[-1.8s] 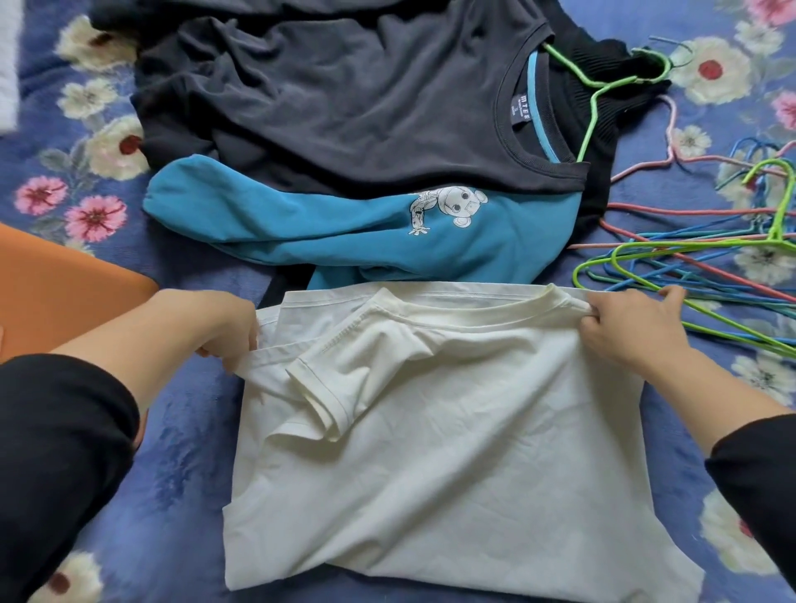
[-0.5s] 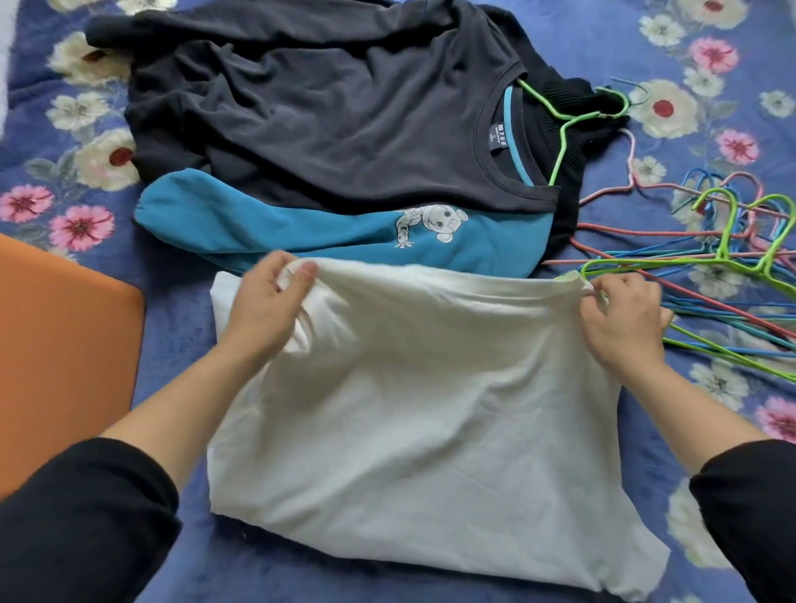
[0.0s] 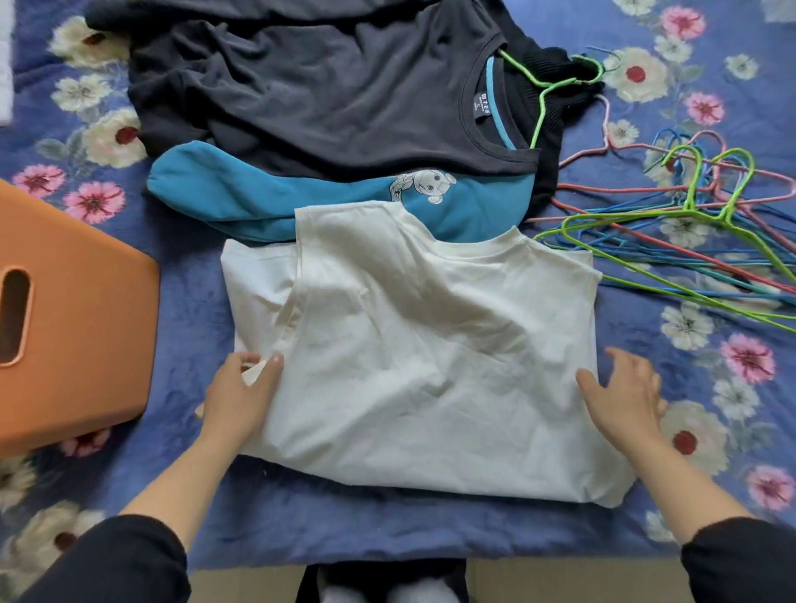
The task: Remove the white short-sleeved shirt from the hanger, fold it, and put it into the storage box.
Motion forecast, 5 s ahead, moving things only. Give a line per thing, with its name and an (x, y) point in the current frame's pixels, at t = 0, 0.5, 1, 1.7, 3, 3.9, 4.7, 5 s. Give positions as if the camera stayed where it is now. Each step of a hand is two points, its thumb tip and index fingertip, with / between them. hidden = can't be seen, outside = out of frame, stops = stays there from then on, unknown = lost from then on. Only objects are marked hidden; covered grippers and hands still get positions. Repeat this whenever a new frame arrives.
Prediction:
white short-sleeved shirt: (423, 361) (411, 371) (412, 385) (404, 381) (317, 394) (305, 383) (316, 387) (327, 452)
left hand: (282, 354)/(263, 362) (236, 420)/(243, 421) (255, 480)/(254, 473) (409, 461)/(424, 431) (263, 335)/(264, 338) (226, 306)/(229, 263) (250, 473)/(237, 466) (256, 598)/(272, 574)
right hand: (580, 370)/(607, 352) (603, 443)/(608, 463) (600, 483)/(600, 488) (555, 440)/(548, 424) (400, 403)/(398, 399) (392, 427)/(400, 419) (379, 475)/(387, 451) (409, 539)/(417, 520)

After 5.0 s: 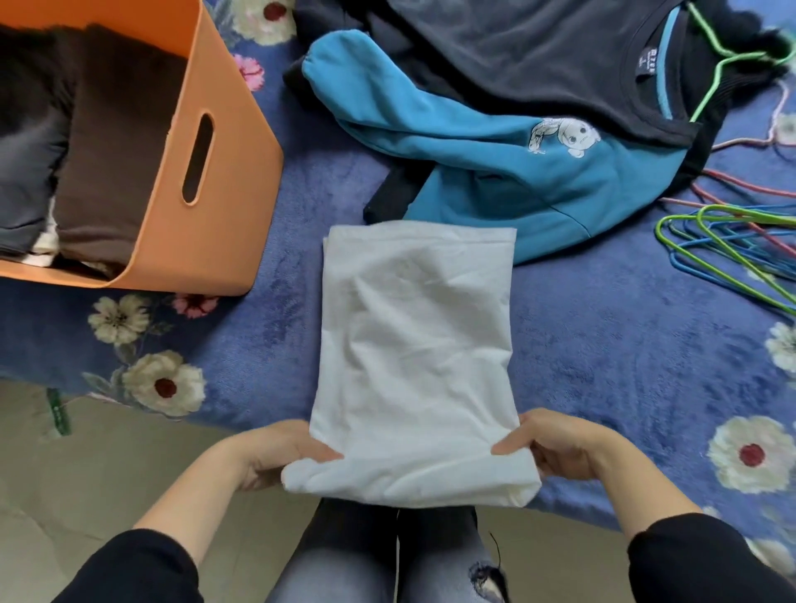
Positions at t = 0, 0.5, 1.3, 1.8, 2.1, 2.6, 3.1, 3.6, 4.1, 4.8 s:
white short-sleeved shirt: (417, 367) (420, 280) (422, 281) (425, 280) (425, 273) (423, 268) (422, 269) (421, 268) (417, 279) (424, 287)
left hand: (347, 468)/(354, 455) (314, 240)/(321, 246) (313, 283)/(319, 278) (367, 237)/(372, 250) (318, 211)/(327, 224) (359, 205)/(368, 222) (347, 186)/(345, 217) (344, 309)/(339, 313) (307, 311)/(315, 310) (342, 313)/(365, 293)
right hand: (492, 457)/(484, 448) (526, 267)/(516, 269) (523, 287)/(515, 301) (515, 229)/(512, 249) (536, 227)/(531, 252) (537, 217)/(529, 236) (525, 215)/(523, 237) (510, 297)/(501, 324) (514, 308)/(504, 331) (544, 278)/(530, 249)

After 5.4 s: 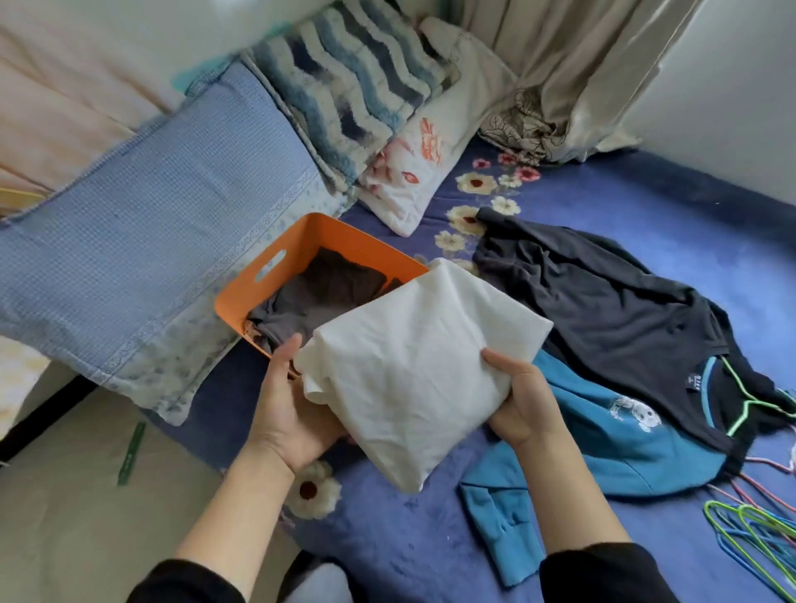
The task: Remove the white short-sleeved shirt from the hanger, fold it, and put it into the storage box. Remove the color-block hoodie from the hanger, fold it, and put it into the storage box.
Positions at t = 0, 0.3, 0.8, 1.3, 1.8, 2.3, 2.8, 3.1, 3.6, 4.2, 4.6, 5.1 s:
white short-sleeved shirt: (417, 367) (371, 324) (378, 333) (374, 346) (379, 350) (385, 331) stops
dark gray and teal color-block sweatshirt: (597, 342) (597, 342) (597, 342) (597, 342) (597, 342) (597, 342) (597, 342) (597, 342) (572, 335) (623, 347) (641, 353) (606, 362)
green plastic hanger: (749, 400) (749, 400) (749, 400) (749, 400) (749, 400) (749, 400) (749, 400) (749, 400) (744, 398) (794, 396) outside outside
left hand: (316, 335)/(357, 342) (312, 330)/(315, 323) (349, 360)/(348, 306) (383, 401)/(351, 335) (383, 412)/(352, 336) (424, 345)/(426, 320) (683, 537)/(675, 510) (712, 479)/(702, 459) (705, 463)/(698, 437) (743, 471)/(727, 471) (737, 458)/(755, 467) (687, 477)/(705, 479)
right hand: (476, 354)/(467, 338) (409, 313)/(411, 302) (393, 322)/(395, 280) (375, 328)/(379, 290) (397, 386)/(402, 307) (487, 369)/(488, 342) (770, 582)/(774, 556) (771, 524)/(770, 517) (728, 430)/(723, 419) (767, 412)/(763, 411) outside outside

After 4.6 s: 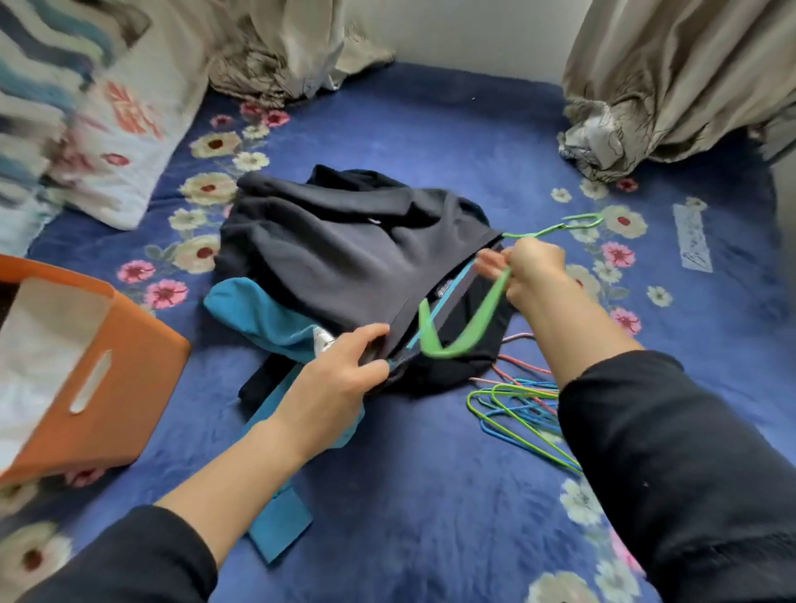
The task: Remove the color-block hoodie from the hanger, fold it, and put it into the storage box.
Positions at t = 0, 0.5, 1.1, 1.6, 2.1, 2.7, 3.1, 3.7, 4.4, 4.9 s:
dark gray and teal color-block sweatshirt: (342, 280) (327, 299) (343, 303) (284, 324) (274, 264) (477, 337) (466, 326) (452, 254) (443, 157) (391, 400)
green plastic hanger: (504, 267) (574, 395) (633, 427) hidden hidden hidden hidden hidden hidden hidden
left hand: (351, 371)/(373, 373) (337, 404)/(355, 399) (331, 379)/(363, 370) outside/(5, 309) unknown
right hand: (514, 263)/(510, 249) (617, 412)/(615, 426) (491, 444)/(527, 385) (489, 300)/(480, 304) unknown

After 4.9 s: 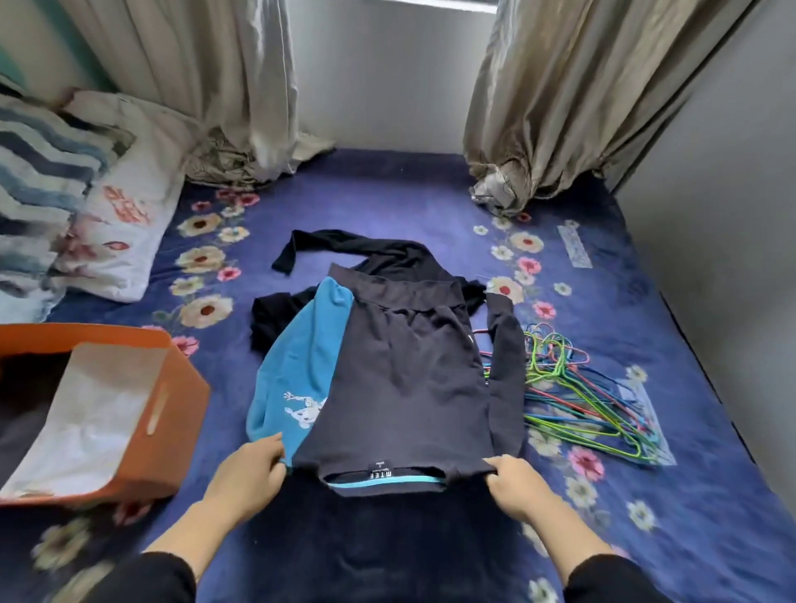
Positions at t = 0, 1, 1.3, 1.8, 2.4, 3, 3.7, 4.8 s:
dark gray and teal color-block sweatshirt: (392, 385) (382, 397) (392, 391) (412, 392) (417, 398) (381, 401) (377, 391) (375, 388)
left hand: (274, 463)/(269, 469) (483, 446)/(480, 440) (505, 448)/(509, 425) (512, 452)/(517, 430) (512, 474)/(518, 460) (389, 371)/(389, 368) (314, 337)/(315, 329) (334, 405)/(350, 377)
right hand: (493, 473)/(480, 456) (499, 387)/(515, 385) (484, 365)/(517, 359) (562, 356)/(561, 346) (581, 377)/(584, 379) (451, 440)/(460, 416) (371, 390)/(377, 357) (371, 391)/(370, 369)

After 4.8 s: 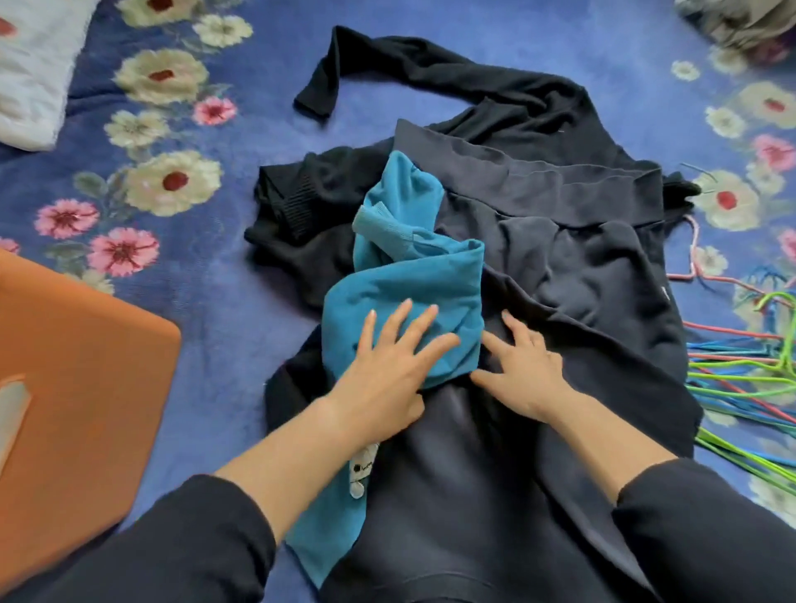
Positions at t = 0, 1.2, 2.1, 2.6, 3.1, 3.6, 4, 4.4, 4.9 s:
dark gray and teal color-block sweatshirt: (485, 373) (490, 374) (497, 407) (495, 416) (525, 600) (556, 500) (522, 382) (518, 374) (517, 459)
left hand: (409, 401)/(442, 349) (323, 489)/(354, 431) (319, 517)/(307, 495) (317, 562)/(311, 562) outside (367, 361)/(411, 399) (378, 364)/(360, 328) (360, 424)/(340, 421) (284, 454)/(291, 489)
right hand: (472, 370)/(471, 325) (576, 279)/(586, 269) (674, 582)/outside outside outside (795, 431)/outside (693, 404)/(691, 396) (712, 475)/(708, 476) (746, 527)/(756, 519)

